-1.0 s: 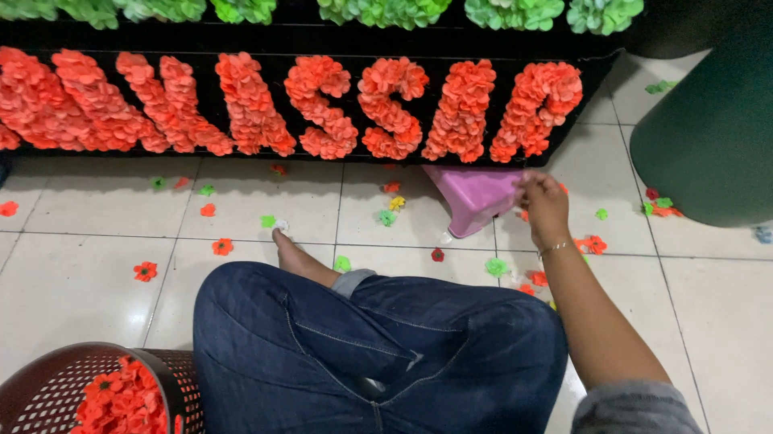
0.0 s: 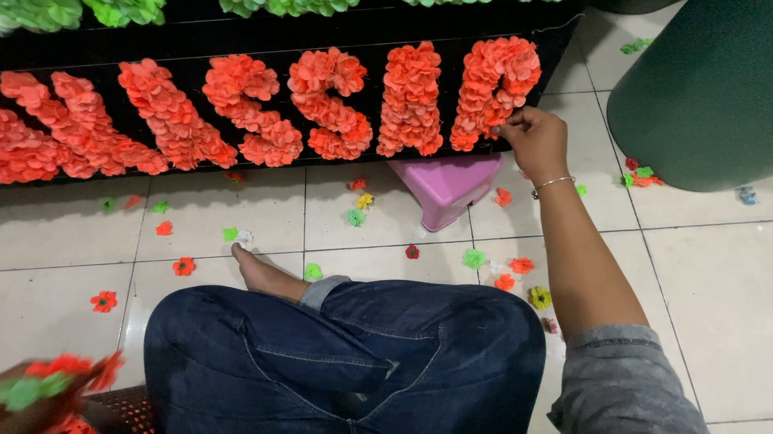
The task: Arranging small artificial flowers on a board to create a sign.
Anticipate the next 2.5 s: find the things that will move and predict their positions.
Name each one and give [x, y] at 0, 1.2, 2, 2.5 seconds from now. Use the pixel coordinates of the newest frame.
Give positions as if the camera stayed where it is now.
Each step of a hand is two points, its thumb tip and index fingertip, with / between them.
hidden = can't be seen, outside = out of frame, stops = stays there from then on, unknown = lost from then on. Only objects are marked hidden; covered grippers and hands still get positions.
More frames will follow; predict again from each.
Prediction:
bunch of red artificial flowers: [63, 376] [467, 181] [473, 209] [478, 191]
green artificial flower: [31, 389] [460, 169] [479, 185] [519, 213]
left hand: [104, 358]/[99, 341] [478, 177]/[474, 176] [482, 195]/[481, 209] [490, 170]/[492, 173]
right hand: [495, 128]/[503, 127] [503, 126]/[508, 127] [501, 130]/[505, 132] [518, 194]/[524, 178]

